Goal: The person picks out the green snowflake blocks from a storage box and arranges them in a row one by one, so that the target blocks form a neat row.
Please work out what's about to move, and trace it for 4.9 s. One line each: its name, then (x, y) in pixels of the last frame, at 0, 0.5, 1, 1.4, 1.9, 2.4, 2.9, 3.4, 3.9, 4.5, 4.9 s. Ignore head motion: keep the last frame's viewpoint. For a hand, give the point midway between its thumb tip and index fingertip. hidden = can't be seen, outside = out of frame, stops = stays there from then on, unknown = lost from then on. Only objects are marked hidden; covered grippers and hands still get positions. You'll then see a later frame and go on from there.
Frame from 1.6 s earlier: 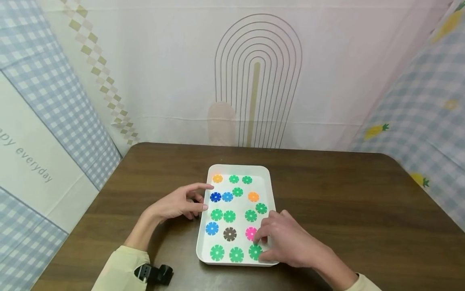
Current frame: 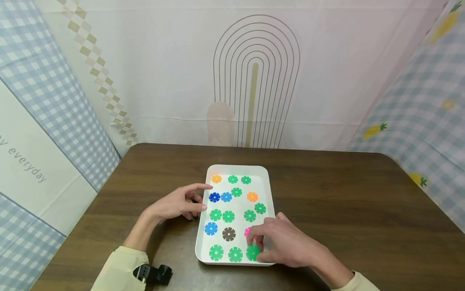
green snowflake block: (253, 252) (251, 253) (252, 250) (252, 234) (257, 217) (264, 210) (276, 199) (283, 197) (283, 199) (284, 205) (283, 207)
right hand: (255, 254) (253, 253) (254, 248) (255, 232) (261, 217) (267, 208) (279, 198) (286, 195) (287, 198) (286, 205) (285, 206)

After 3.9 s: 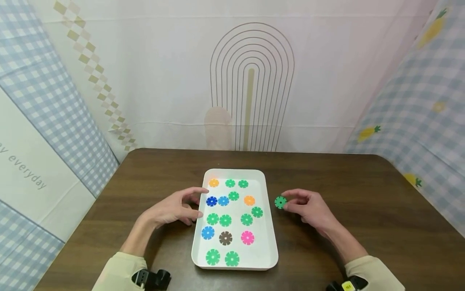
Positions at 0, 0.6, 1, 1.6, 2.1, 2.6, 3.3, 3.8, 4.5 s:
green snowflake block: (280, 202) (281, 208) (280, 210) stops
right hand: (284, 201) (283, 207) (283, 208) (283, 209) (278, 205) (253, 221) (235, 252) (236, 256) (235, 258)

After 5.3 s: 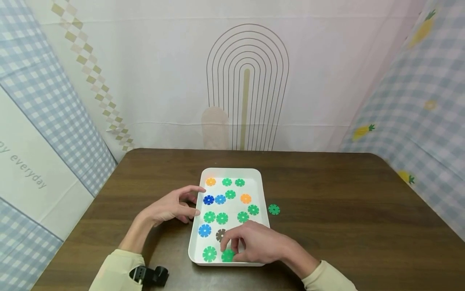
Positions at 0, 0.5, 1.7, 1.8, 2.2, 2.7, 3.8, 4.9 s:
green snowflake block: (228, 255) (228, 256) (229, 249) (229, 249) (228, 246) (229, 238) (260, 208) (287, 205)
right hand: (230, 258) (230, 257) (230, 249) (230, 249) (228, 246) (230, 237) (262, 207) (290, 204)

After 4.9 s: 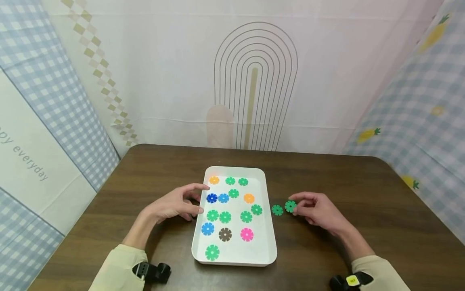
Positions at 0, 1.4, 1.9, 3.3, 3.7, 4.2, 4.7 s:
right hand: (293, 205) (257, 207) (230, 227) (213, 253) (216, 252) (218, 251) (213, 253)

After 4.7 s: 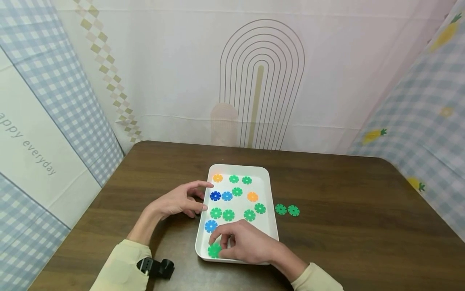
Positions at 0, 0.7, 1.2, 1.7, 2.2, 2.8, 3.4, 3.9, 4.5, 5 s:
green snowflake block: (214, 251) (216, 241) (228, 230) (263, 212) (288, 207) (307, 205) (308, 209) stops
right hand: (216, 250) (220, 240) (232, 227) (264, 210) (291, 206) (309, 205) (311, 208) (311, 207) (287, 197) (263, 206)

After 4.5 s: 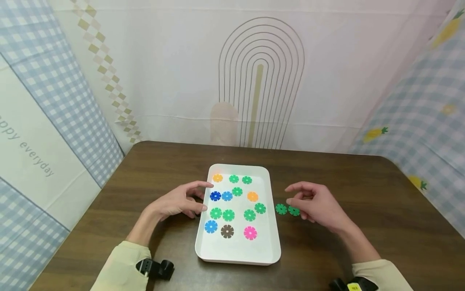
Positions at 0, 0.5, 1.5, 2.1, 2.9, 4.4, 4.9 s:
green snowflake block: (250, 215) (250, 215) (250, 215) (249, 214) (254, 216) (255, 212) (258, 208)
right hand: (288, 197) (263, 206) (255, 214) (252, 216) (256, 217) (258, 210) (263, 206)

